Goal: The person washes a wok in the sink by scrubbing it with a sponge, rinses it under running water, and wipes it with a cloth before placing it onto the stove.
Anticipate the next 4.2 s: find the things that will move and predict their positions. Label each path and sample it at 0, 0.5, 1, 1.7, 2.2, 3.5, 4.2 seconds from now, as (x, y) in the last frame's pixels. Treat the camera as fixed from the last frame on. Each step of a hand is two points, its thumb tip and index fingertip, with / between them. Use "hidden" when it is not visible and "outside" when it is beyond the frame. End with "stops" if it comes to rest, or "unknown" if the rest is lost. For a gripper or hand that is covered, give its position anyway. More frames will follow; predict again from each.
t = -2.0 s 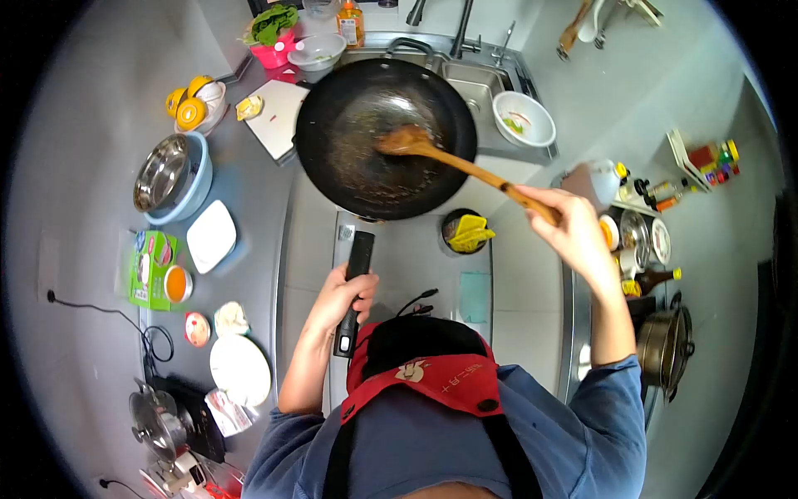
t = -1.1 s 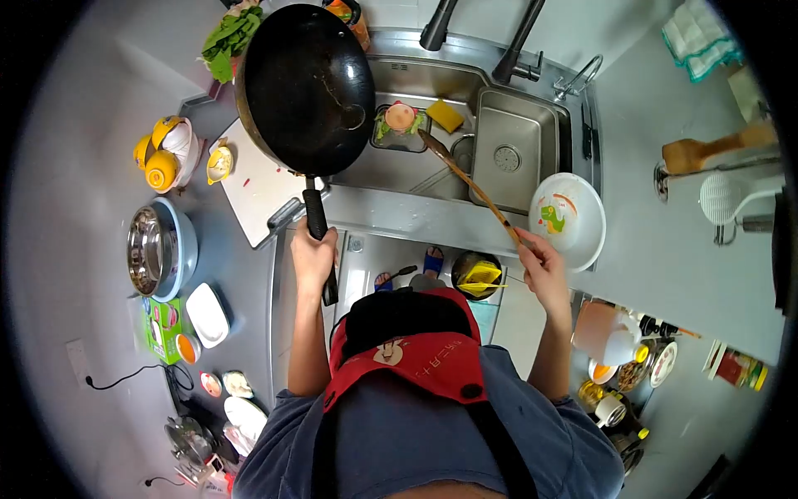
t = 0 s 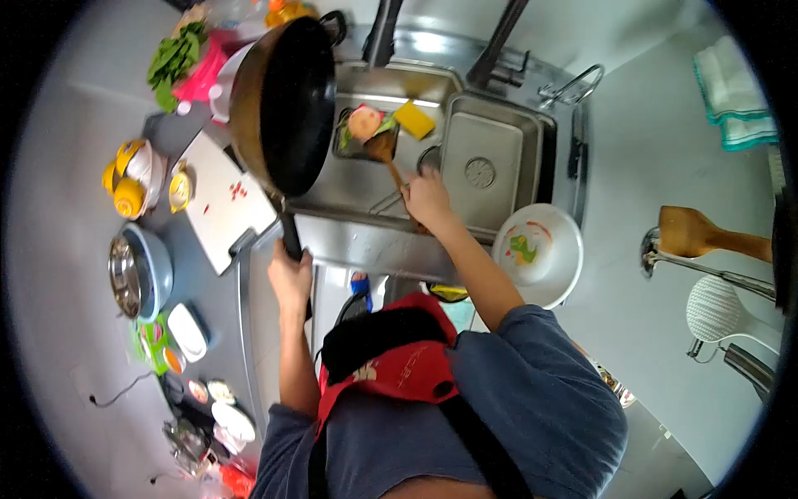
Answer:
black wok with long handle: (284, 107) (295, 114) (323, 125) (359, 124) (312, 105) (333, 115) (349, 124)
long wooden spatula: (398, 178) (404, 201) stops
yellow and green sponge: (414, 120) (414, 120) (414, 120) (414, 120) (414, 120) (374, 103) (344, 105)
left hand: (304, 252)/(293, 247) (324, 253)/(316, 254) (343, 256)/(336, 256) (369, 260)/(363, 254) (331, 245)/(321, 244) (332, 234)/(327, 235) (334, 217)/(339, 235)
right hand: (410, 189)/(414, 166) (522, 56)/(526, 65) (523, 74)/(528, 81) (552, 159)/(550, 148) (448, 175)/(444, 168) (373, 98)/(375, 95) (361, 113)/(347, 105)

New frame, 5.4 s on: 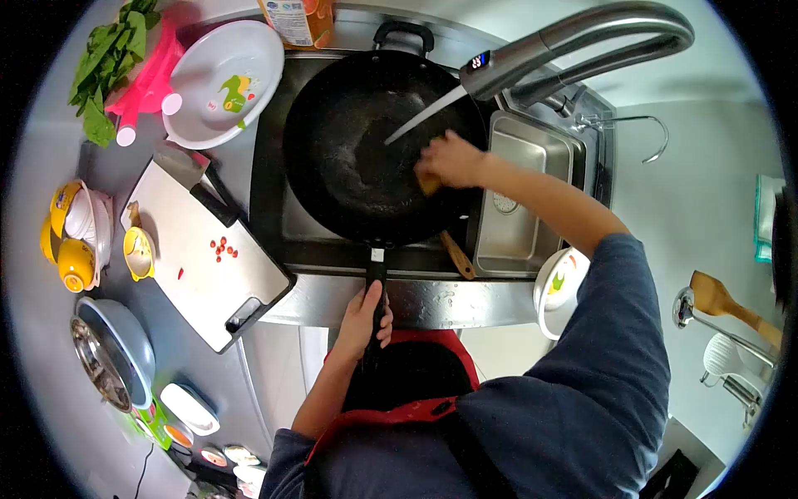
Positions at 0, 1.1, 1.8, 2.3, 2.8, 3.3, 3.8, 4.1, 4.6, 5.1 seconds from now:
black wok with long handle: (384, 147) (391, 150) (385, 146) (363, 140) (339, 133) (366, 158) (367, 153) (360, 145) stops
yellow and green sponge: (428, 180) (414, 146) (581, 97) (519, 196) (485, 195) (336, 32) outside outside outside outside
left hand: (378, 280)/(386, 303) (377, 284)/(381, 306) (385, 303)/(374, 306) (369, 317)/(360, 312) (344, 323)/(330, 316) (362, 321)/(357, 312) (359, 315)/(356, 299) (355, 308)/(352, 292) stops
right hand: (442, 176)/(424, 170) (417, 111)/(408, 130) (579, 78)/(572, 86) (521, 187)/(512, 182) (483, 202)/(502, 182) outside/(310, 4) outside outside outside outside

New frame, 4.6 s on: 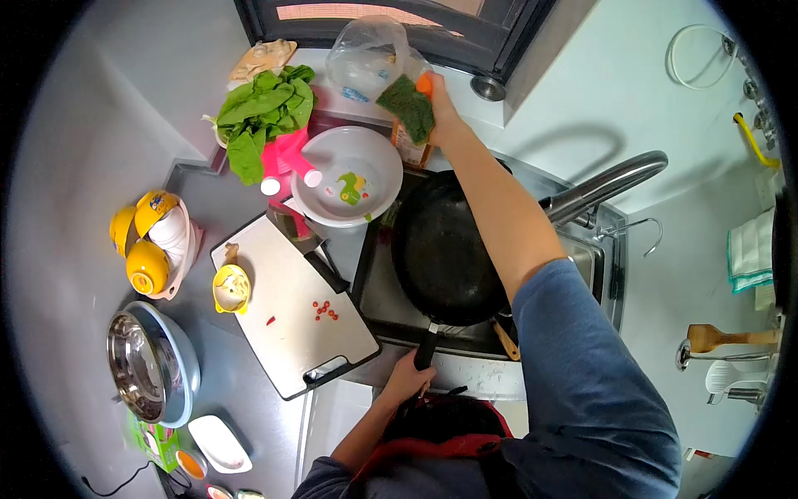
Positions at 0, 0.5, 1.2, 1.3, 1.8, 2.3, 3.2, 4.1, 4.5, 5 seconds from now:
yellow and green sponge: (408, 107) (406, 112) (453, 304) (452, 304) (428, 257) (448, 226) (439, 203) (421, 274) (427, 243) (412, 262)
left hand: (434, 371)/(430, 364) (434, 368)/(430, 362) (448, 363)/(445, 362) (450, 361)/(447, 363) (451, 349)/(448, 365) (451, 355)/(441, 369) (449, 357)/(437, 371) (457, 358)/(444, 368) stops
right hand: (431, 69)/(394, 90) (424, 76)/(403, 89) (458, 307)/(461, 296) (454, 313)/(452, 302) (439, 269)/(430, 261) (458, 233)/(448, 224) (446, 216)/(433, 211) (434, 277)/(424, 271) (436, 254)/(428, 244) (428, 273)/(412, 270)

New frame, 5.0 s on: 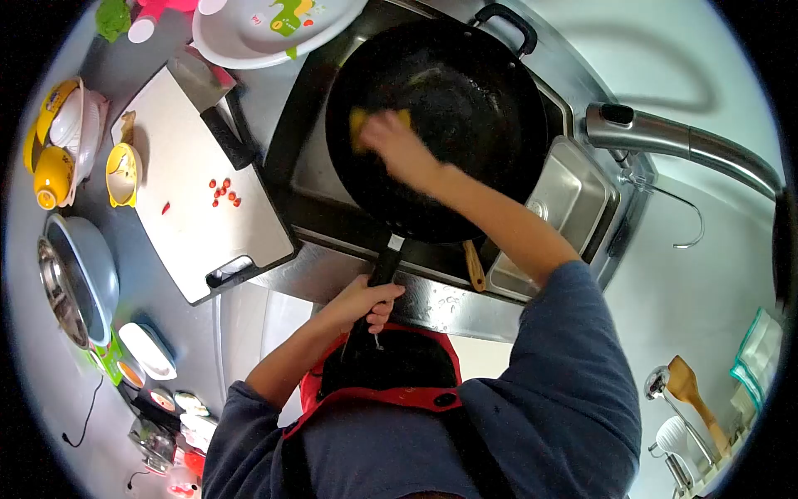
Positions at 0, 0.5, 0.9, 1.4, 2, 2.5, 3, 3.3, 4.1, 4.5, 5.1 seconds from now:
black wok with long handle: (436, 128) (433, 132) (437, 136) (435, 137) (440, 141) (452, 131) (469, 125) (470, 132) stops
yellow and green sponge: (367, 126) (464, 124) (418, 122) (475, 125) (462, 183) (492, 131) (489, 101) (399, 120) (458, 103) (463, 77) (485, 146)
left hand: (402, 289)/(379, 301) (393, 290)/(370, 299) (394, 290)/(370, 300) (392, 284)/(368, 297) (402, 287)/(379, 299) (400, 288)/(386, 297) (411, 301)/(396, 310) (411, 301)/(395, 313) (417, 293)/(395, 310) (411, 290)/(385, 310) (409, 288)/(388, 299)
right hand: (387, 146)/(365, 137) (474, 132)/(459, 128) (435, 138)/(421, 128) (490, 141)/(470, 123) (466, 190)/(463, 185) (494, 150)/(492, 141) (494, 130)/(487, 100) (425, 146)/(405, 131) (465, 117)/(460, 101) (470, 98)/(465, 84) (495, 159)/(484, 139)

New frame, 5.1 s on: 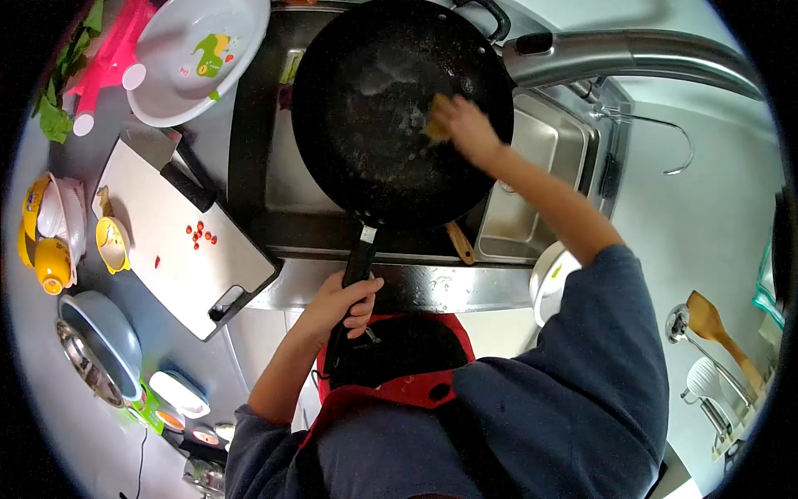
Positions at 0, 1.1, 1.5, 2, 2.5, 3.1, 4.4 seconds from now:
yellow and green sponge: (438, 119) (359, 135) (338, 73) (393, 49) (367, 86) (356, 88) (388, 76)
right hand: (451, 129)/(434, 112) (373, 155)/(369, 149) (342, 93)/(337, 79) (397, 63)/(390, 54) (373, 107)/(368, 99) (370, 104)/(363, 98) (388, 95)/(392, 76)

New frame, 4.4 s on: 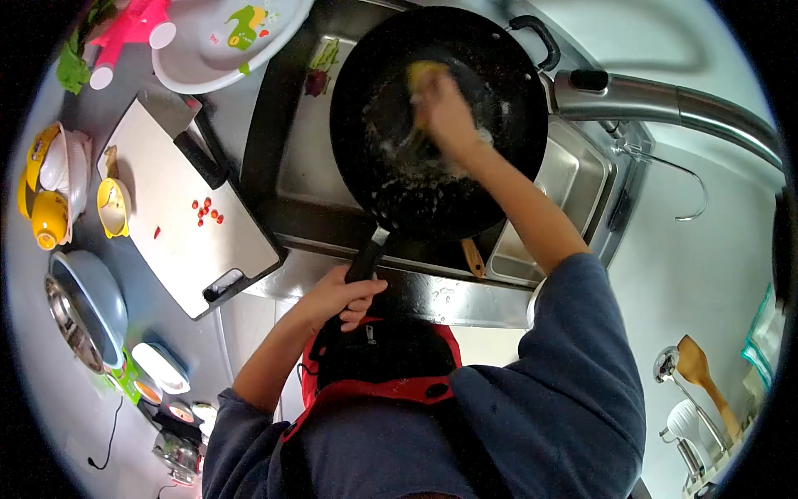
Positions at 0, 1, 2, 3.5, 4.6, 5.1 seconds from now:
yellow and green sponge: (423, 80) (420, 117) (379, 123) (387, 83) (378, 135) (444, 154)
left hand: (384, 284)/(370, 288) (391, 286)/(375, 292) (387, 278)/(370, 281) (373, 271)/(358, 273) (385, 278)/(370, 278) (374, 274)/(366, 273)
right hand: (420, 99)/(427, 80) (440, 131)/(429, 116) (392, 132)/(384, 117) (406, 107)/(394, 83) (384, 141)/(386, 133) (446, 157)/(446, 153)

